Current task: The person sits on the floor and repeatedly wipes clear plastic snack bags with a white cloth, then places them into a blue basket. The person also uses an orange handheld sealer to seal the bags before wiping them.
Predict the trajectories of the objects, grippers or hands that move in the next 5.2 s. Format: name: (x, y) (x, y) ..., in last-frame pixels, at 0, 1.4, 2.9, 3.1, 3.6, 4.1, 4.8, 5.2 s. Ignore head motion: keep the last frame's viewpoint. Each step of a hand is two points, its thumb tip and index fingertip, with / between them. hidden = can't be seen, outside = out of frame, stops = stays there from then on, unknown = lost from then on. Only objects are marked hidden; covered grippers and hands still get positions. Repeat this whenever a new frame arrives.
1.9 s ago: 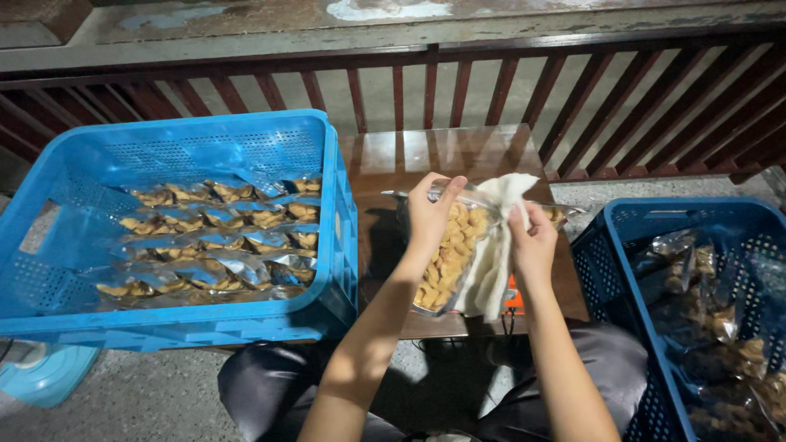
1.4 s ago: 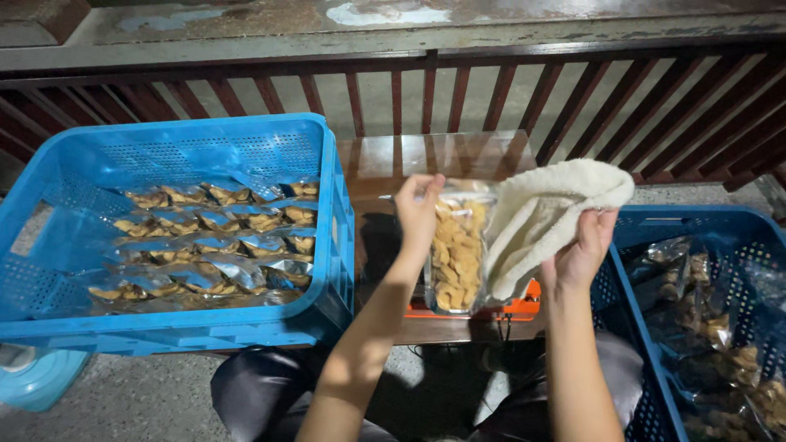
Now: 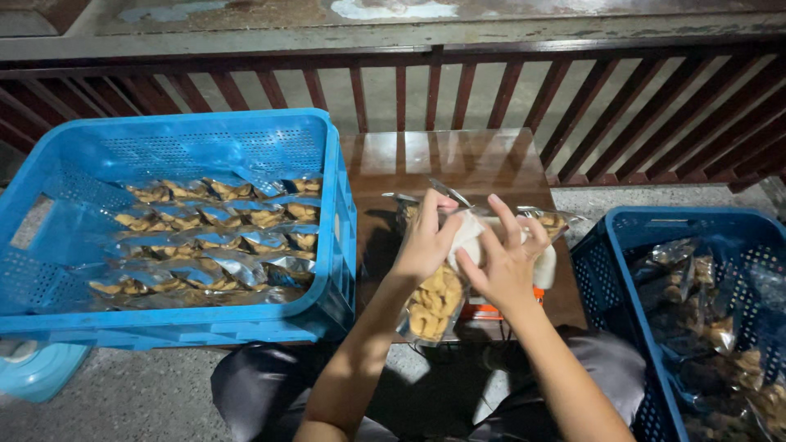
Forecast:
white cloth: (481, 243) (479, 284) (506, 258) (461, 271) (457, 289) (467, 299) (504, 345) (520, 272)
clear snack bag: (438, 285) (426, 331) (425, 328) (418, 340) (414, 337) (427, 358) (452, 278) (485, 243)
left hand: (456, 215)/(450, 207) (436, 255)/(443, 259) (442, 257)/(446, 253) (451, 271)/(453, 261) (437, 252)/(439, 253) (448, 279)/(462, 260) (402, 186)/(420, 192) (490, 264)/(475, 215)
right hand: (461, 251)/(474, 232) (476, 292)/(477, 273) (528, 240)/(502, 253) (490, 268)/(487, 263) (467, 268)/(468, 253) (465, 289)/(465, 267) (483, 287)/(476, 271) (506, 276)/(499, 251)

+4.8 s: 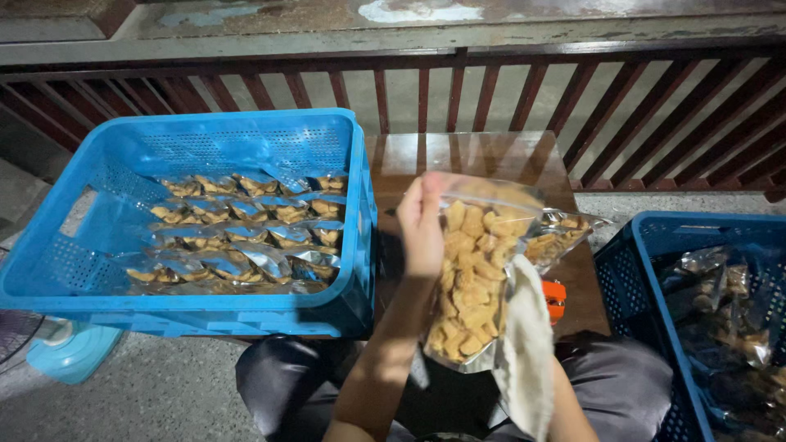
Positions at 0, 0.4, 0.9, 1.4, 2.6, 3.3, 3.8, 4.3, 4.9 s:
white cloth: (526, 344) (544, 271) (499, 236) (477, 275) (470, 295) (548, 282) (514, 274) (559, 290) (346, 207)
clear snack bag: (476, 273) (509, 240) (462, 257) (429, 213) (452, 218) (485, 227) (469, 244) (452, 249) (452, 249)
clear snack bag: (329, 183) (329, 183) (329, 183) (329, 183) (329, 183) (329, 183) (329, 183) (329, 183) (309, 192)
left hand: (429, 181)/(446, 187) (515, 259)/(502, 210) (498, 280)/(490, 239) (408, 206)/(429, 206) (424, 182)/(442, 165) (484, 210)/(495, 199) (453, 229)/(458, 223) (453, 269)/(447, 221) (297, 185)/(297, 181)
right hand: (505, 285)/(498, 270) (530, 274)/(522, 250) (487, 272)/(495, 238) (473, 281)/(493, 252) (468, 307)/(466, 286) (547, 264)/(543, 249) (512, 274)/(513, 257) (530, 261)/(535, 229) (329, 186)/(326, 154)

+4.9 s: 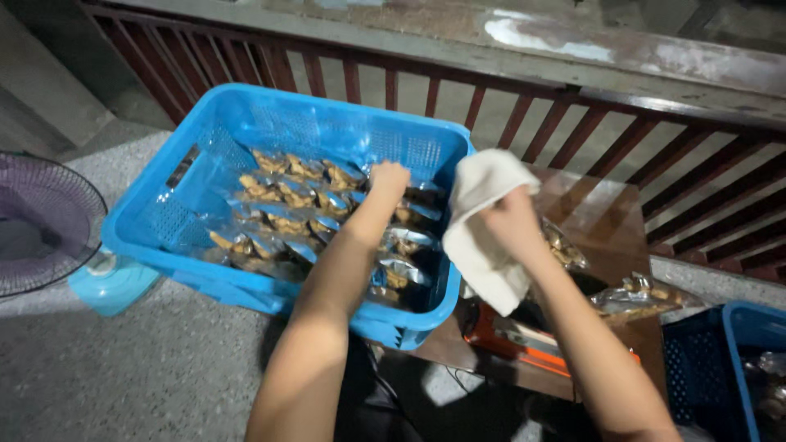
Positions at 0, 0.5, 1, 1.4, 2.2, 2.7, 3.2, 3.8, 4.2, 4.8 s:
white cloth: (485, 227) (522, 227) (683, 316) (619, 387) (604, 349) (606, 352) (584, 350) (595, 356) (617, 349) (635, 344)
clear snack bag: (415, 193) (435, 137) (553, 375) (540, 418) (543, 422) (544, 422) (547, 423) (572, 435) (572, 431) (533, 401)
left hand: (404, 182)/(404, 178) (435, 115)/(432, 106) (579, 276)/(573, 267) (559, 323)/(550, 329) (560, 331)/(556, 327) (566, 339)/(558, 330) (559, 340)/(560, 330) (575, 337)/(584, 330) (578, 328)/(586, 328) (562, 315)/(561, 313)
right hand: (472, 201)/(481, 170) (534, 217)/(535, 193) (630, 327)/(666, 288) (596, 358)/(594, 342) (586, 373)/(600, 327) (611, 384)/(610, 351) (589, 382)/(593, 340) (598, 369)/(579, 340) (612, 373)/(599, 345) (610, 365)/(621, 353)

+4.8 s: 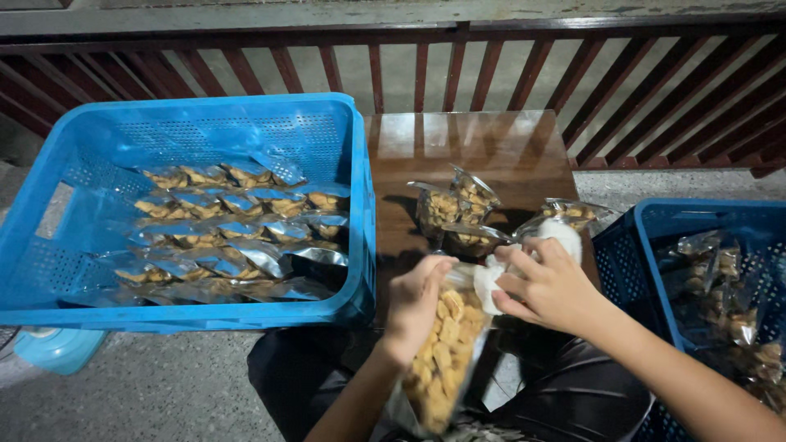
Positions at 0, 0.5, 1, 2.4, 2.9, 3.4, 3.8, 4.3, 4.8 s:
white cloth: (516, 270) (492, 301) (466, 277) (494, 257) (443, 268) (451, 248) (459, 236) (459, 301) (471, 300)
clear snack bag: (442, 350) (439, 337) (441, 331) (459, 281) (438, 289) (445, 273) (453, 278) (431, 228) (440, 230)
left hand: (445, 263)/(448, 260) (452, 266)/(455, 260) (451, 263)/(452, 258) (455, 232)/(441, 215) (437, 247)/(442, 226) (439, 254)/(444, 228) (440, 281)/(434, 244) (390, 218)/(431, 206) (400, 215)/(423, 195)
right hand: (498, 296)/(506, 282) (475, 290)/(485, 278) (476, 291)/(467, 273) (484, 266)/(476, 249) (445, 292)/(461, 234) (454, 247)/(460, 208) (457, 238)/(460, 204) (458, 315)/(487, 257) (471, 338)/(478, 292)

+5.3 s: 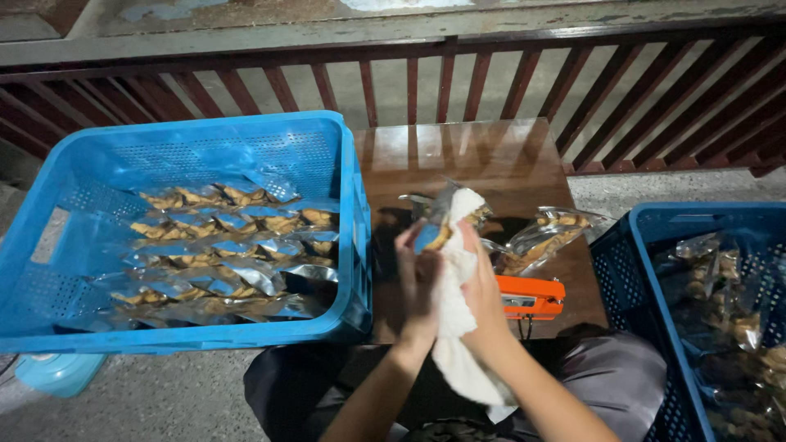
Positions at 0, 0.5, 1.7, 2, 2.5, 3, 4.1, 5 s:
white cloth: (459, 301) (500, 319) (464, 282) (437, 302) (407, 255) (374, 227) (500, 273) (510, 336)
clear snack bag: (434, 233) (427, 217) (419, 246) stops
clear snack bag: (317, 217) (317, 217) (317, 217) (317, 217) (317, 217) (307, 213) (428, 356) (481, 405)
left hand: (438, 254)/(422, 228) (407, 214)/(416, 188) (442, 263)/(426, 228) (438, 256)/(443, 241) (329, 155)/(330, 155) (297, 206)/(299, 198) (406, 252)/(397, 251) (474, 309)/(477, 308)
right hand: (440, 276)/(462, 231) (473, 265)/(491, 208) (469, 248)/(465, 228) (464, 276)/(449, 247) (448, 211)/(427, 210) (355, 189)/(348, 177) (473, 285)/(475, 244) (511, 329)/(500, 297)

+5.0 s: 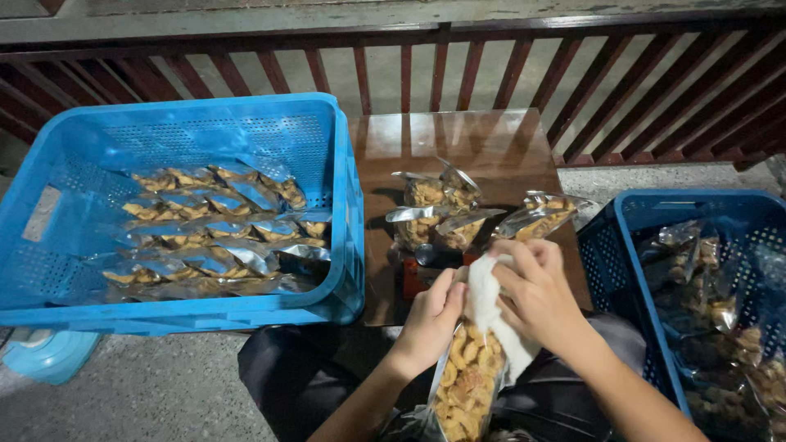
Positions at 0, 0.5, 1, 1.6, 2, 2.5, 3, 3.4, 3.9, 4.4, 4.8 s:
white cloth: (496, 309) (485, 319) (483, 303) (519, 289) (517, 318) (488, 301) (499, 288) (516, 270) (463, 256) (463, 242) (456, 231)
clear snack bag: (468, 374) (463, 384) (464, 378) (464, 362) (460, 367) (460, 367) (444, 337) (458, 293) (429, 262) (430, 249) (413, 244)
left hand: (463, 285)/(465, 285) (465, 298)/(475, 281) (467, 294)/(478, 276) (455, 277)/(462, 275) (454, 268)/(451, 278) (453, 271)/(454, 269) (443, 239)/(445, 255) (414, 209)/(425, 221) (402, 229)/(411, 217) (443, 292)/(435, 241) (443, 260)/(446, 243)
right hand: (497, 304)/(488, 272) (485, 317)/(470, 296) (494, 320)/(479, 294) (533, 293)/(522, 279) (525, 294)/(517, 305) (477, 292)/(468, 254) (497, 284)/(500, 267) (506, 267)/(502, 254) (467, 289)/(445, 270) (456, 212)/(446, 195) (447, 265)/(460, 238)

